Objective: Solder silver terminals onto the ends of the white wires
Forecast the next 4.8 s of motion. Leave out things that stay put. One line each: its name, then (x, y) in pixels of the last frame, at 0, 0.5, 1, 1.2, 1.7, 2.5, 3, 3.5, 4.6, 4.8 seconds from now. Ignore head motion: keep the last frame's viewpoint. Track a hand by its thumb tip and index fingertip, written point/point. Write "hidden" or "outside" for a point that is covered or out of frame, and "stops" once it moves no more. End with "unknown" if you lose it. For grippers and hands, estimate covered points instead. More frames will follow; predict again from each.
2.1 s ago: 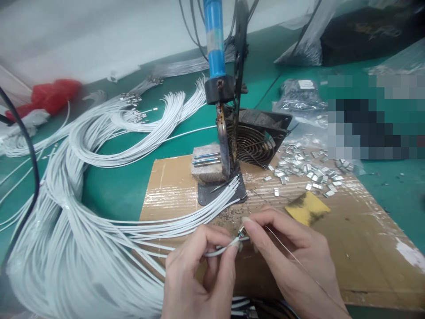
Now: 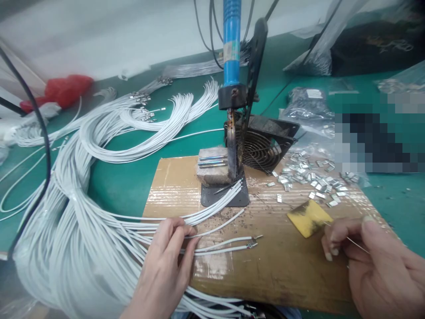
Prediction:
thin solder wire: hidden (326, 228) (315, 255) (303, 260) (305, 265) (312, 265) (279, 268) (311, 249) (308, 252) (306, 252)
white wire: (219, 228) (225, 239) (215, 251) (215, 251) (217, 250) (221, 250) (216, 243) (215, 235) stops
silver terminal: hidden (275, 196) (256, 220) (243, 233) (246, 235) (250, 241) (237, 227) (261, 226) (254, 224) (252, 224)
left hand: (192, 237)/(197, 235) (228, 245)/(231, 244) (242, 229)/(236, 241) (244, 230)/(238, 244) (245, 234)/(235, 248) (249, 237)/(236, 253) (243, 223)/(234, 232) (235, 222)/(235, 227) (241, 220)/(237, 227) (240, 222)/(236, 231)

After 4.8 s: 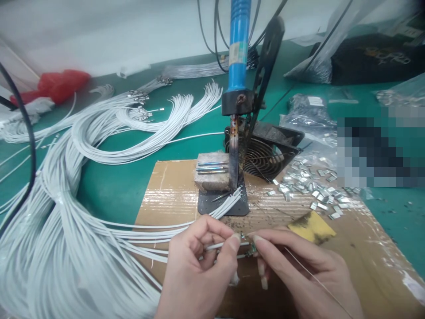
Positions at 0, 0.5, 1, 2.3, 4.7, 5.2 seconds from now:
thin solder wire: (313, 276) (309, 274) (307, 273) (304, 269) hidden hidden
white wire: (215, 246) (216, 247) (216, 248) (218, 246) (210, 201) (209, 201)
silver terminal: (253, 238) (245, 240) (245, 241) (245, 238) (235, 193) (235, 193)
left hand: (241, 237)/(236, 247) (244, 236)/(236, 249) (249, 239)/(238, 249) (248, 242)/(242, 255) (229, 193)/(228, 199) (227, 194)/(228, 201)
right hand: (254, 240)/(249, 243) (250, 243)/(249, 255) (249, 240)/(248, 255) (247, 236)/(248, 246) unknown

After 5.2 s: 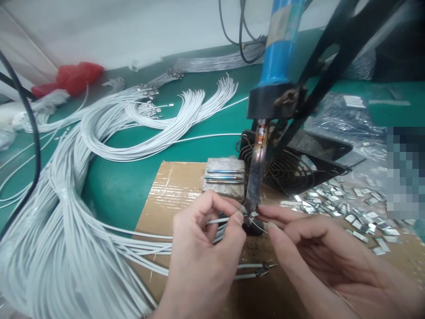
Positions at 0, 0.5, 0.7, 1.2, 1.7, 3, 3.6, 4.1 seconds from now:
thin solder wire: hidden (261, 229) (260, 227) (261, 229) (259, 227) (303, 265) (307, 269) (308, 271)

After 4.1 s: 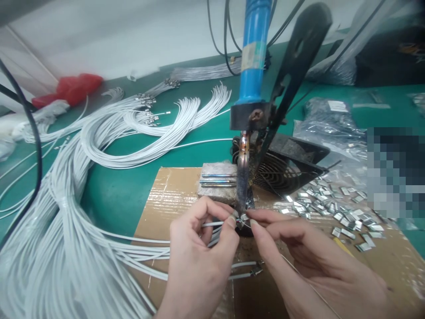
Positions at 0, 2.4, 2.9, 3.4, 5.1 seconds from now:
thin solder wire: (292, 266) (301, 288) hidden hidden hidden
white wire: (212, 224) (214, 230) (214, 234) (220, 247) (223, 276)
silver terminal: (244, 217) (246, 221) (247, 223) (255, 236) (267, 264)
left hand: (235, 219)/(234, 229) (237, 223)/(235, 236) (240, 228)/(237, 240) (245, 241)/(241, 254) (227, 269)/(230, 282)
right hand: (255, 226)/(261, 245) (297, 223)/(283, 225) unknown

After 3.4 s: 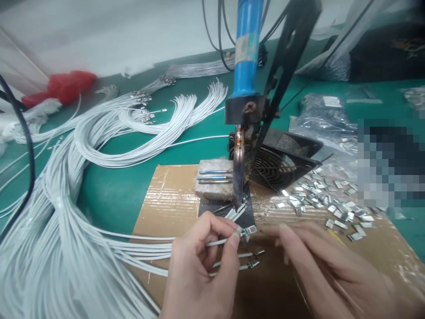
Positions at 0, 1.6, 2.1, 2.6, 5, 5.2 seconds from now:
yellow sponge pad: (335, 237) (335, 237) (319, 265) (308, 278) (318, 272) (318, 272)
white wire: (242, 268) (239, 278) hidden hidden hidden hidden
white wire: (218, 242) (222, 274) (235, 291) (250, 310) stops
silver terminal: (251, 229) (264, 259) (268, 284) (273, 314) stops
left hand: (242, 235)/(238, 247) (225, 263)/(228, 276) unknown

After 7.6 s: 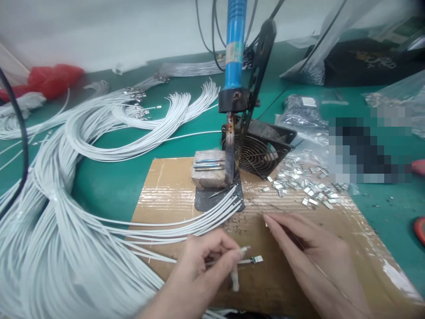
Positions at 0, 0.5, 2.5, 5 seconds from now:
thin solder wire: (322, 273) hidden hidden (311, 264)
white wire: (218, 259) (211, 244) (209, 266) (211, 252)
left hand: (245, 247)/(241, 270) (233, 225)/(230, 241) (235, 237)/(229, 249) (242, 238)/(231, 244)
right hand: (270, 218)/(263, 224) (368, 231)/(293, 234) unknown

